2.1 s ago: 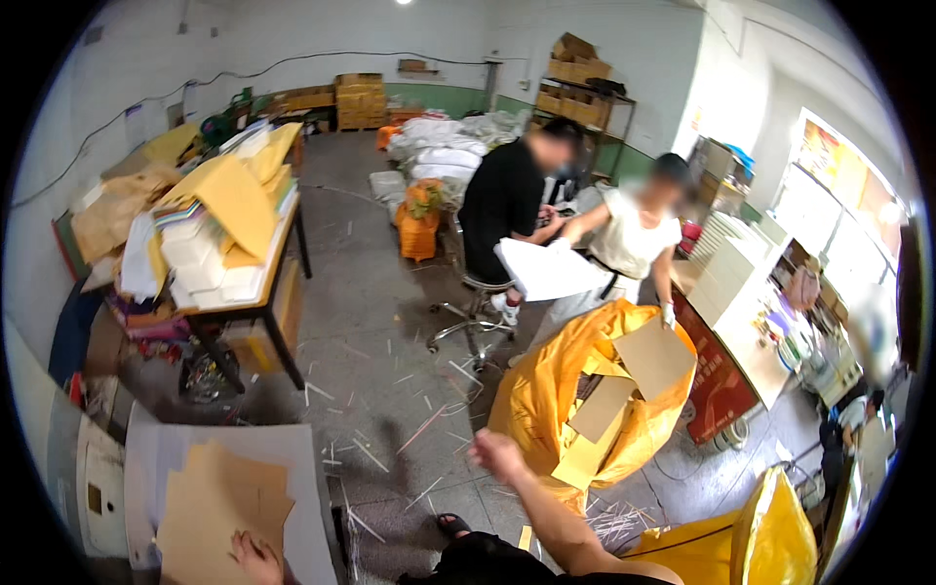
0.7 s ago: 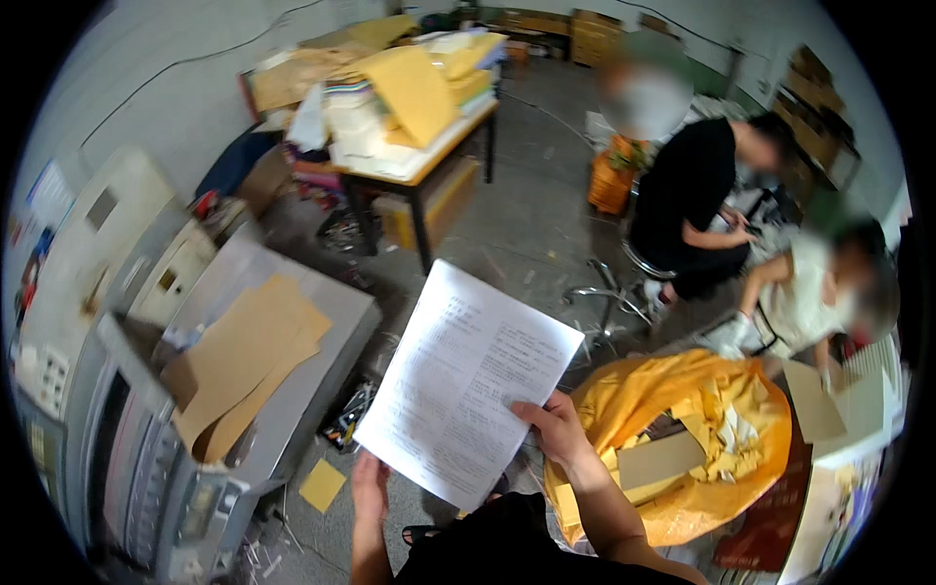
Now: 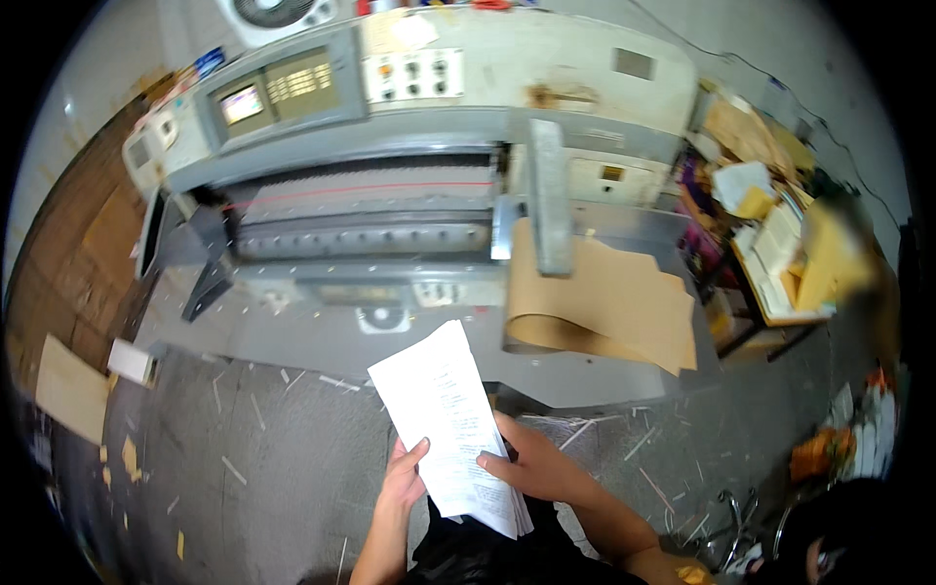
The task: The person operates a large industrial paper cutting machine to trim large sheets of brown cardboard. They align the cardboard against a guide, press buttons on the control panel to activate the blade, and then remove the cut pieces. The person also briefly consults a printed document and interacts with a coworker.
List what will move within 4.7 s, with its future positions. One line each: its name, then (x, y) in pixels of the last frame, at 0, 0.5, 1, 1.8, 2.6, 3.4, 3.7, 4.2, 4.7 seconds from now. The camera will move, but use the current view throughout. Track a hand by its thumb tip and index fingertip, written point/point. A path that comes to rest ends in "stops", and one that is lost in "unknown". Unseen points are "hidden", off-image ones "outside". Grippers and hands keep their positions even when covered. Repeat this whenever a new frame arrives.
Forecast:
stack of printed white paper sheets: (448, 424) (374, 350) (351, 317) (318, 283) (306, 282) (333, 280) (364, 276) (413, 319) (407, 310)
left hand: (426, 441)/(430, 420) (373, 399)/(372, 387) (340, 339)/(341, 335) (298, 292)/(304, 281) (291, 275)/(299, 264) (307, 291)/(326, 269) (339, 272)/(367, 257) (387, 317)/(433, 309) (400, 315)/(412, 321)
right hand: (481, 459)/(478, 415) (417, 375)/(408, 351) (395, 341)/(389, 339) (387, 330)/(384, 318) (375, 310)/(372, 302) (400, 318)/(394, 306) (425, 322)/(422, 306) (462, 392)/(474, 372) (450, 367)/(460, 354)

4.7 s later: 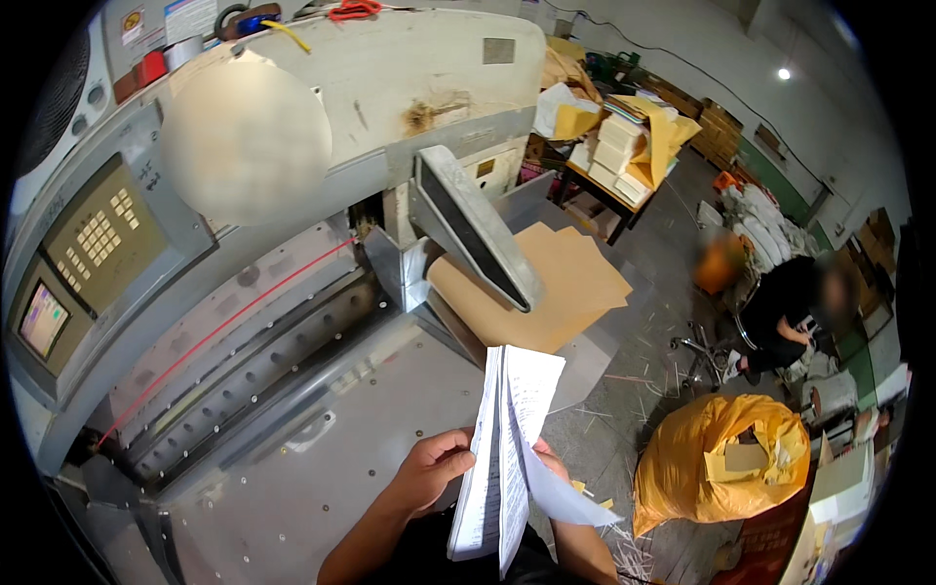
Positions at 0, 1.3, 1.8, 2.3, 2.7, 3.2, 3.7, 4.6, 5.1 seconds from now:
stack of printed white paper sheets: (507, 450) (480, 443) (456, 447) (423, 450) (405, 456) (402, 459) (369, 470) (313, 502) (311, 508)
left hand: (472, 455)/(483, 449) (432, 441)/(442, 426) (417, 449)/(422, 428) (378, 460)/(376, 437) (362, 473)/(355, 448) (365, 485)/(361, 463) (344, 490)/(340, 479) (305, 538)/(295, 525) (303, 539)/(296, 527)
right hand: (522, 447)/(507, 430) (530, 441)/(507, 436) (500, 450)/(482, 436) (489, 447)/(462, 449) (475, 448)/(456, 453) (470, 441)/(464, 453) (406, 445)/(406, 451) (130, 275)/(129, 261) (131, 281)/(131, 263)

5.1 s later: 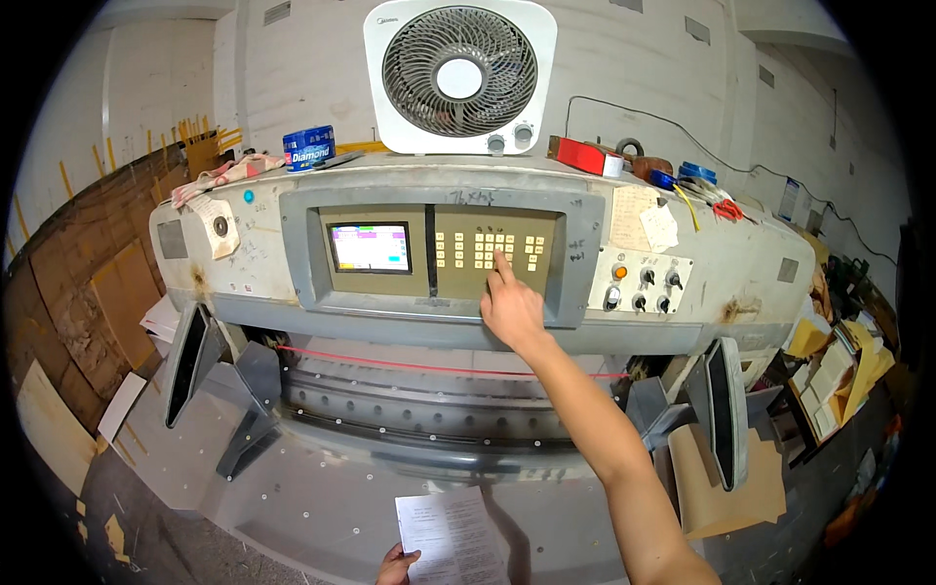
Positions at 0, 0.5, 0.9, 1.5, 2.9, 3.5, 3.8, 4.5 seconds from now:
stack of printed white paper sheets: (449, 540) (450, 540) (449, 538) (449, 544) (572, 553) (584, 554) (574, 475) hidden
left hand: (418, 553)/(417, 542) (418, 554)/(417, 541) (417, 553)/(417, 542) (417, 553)/(416, 542) (558, 530)/(564, 526) (574, 524)/(576, 518) (522, 472)/(514, 454) (537, 381)/(538, 383)
right hand: (488, 298)/(496, 285) (508, 304)/(519, 289) (486, 299)/(495, 288) (511, 320)/(522, 308) outside (585, 584)/outside (580, 504)/(576, 509) (573, 383)/(571, 386)

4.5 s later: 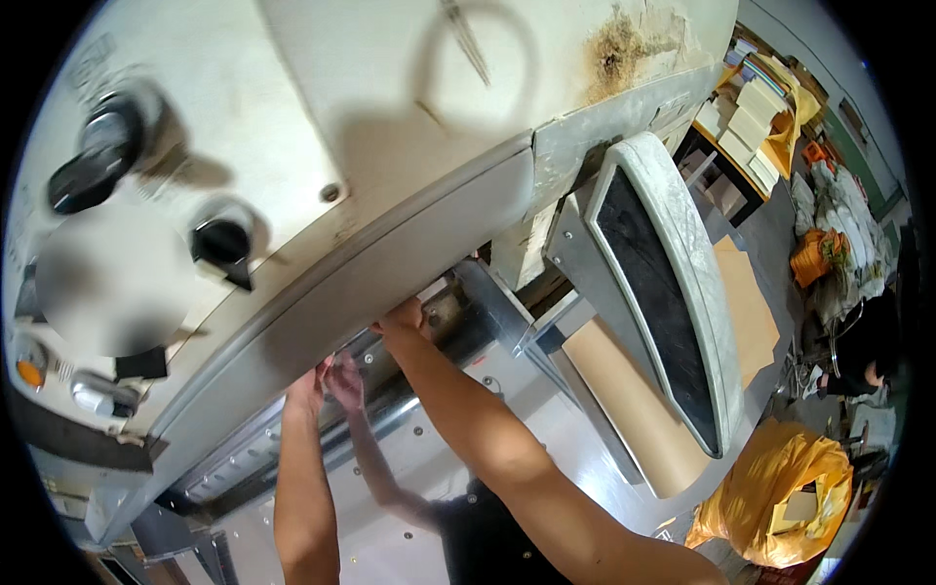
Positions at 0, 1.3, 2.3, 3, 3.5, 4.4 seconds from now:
stack of printed white paper sheets: hidden (394, 336) (419, 529) (418, 533) (419, 539) (424, 533)
left hand: (313, 343)/(317, 342) (329, 391)/(329, 386) outside/(381, 572) stops
right hand: (371, 291)/(371, 296) (399, 354)/(398, 361) (86, 479)/(75, 463) (109, 481)/(99, 463) (107, 482)/(99, 462) (158, 493)/(151, 471)

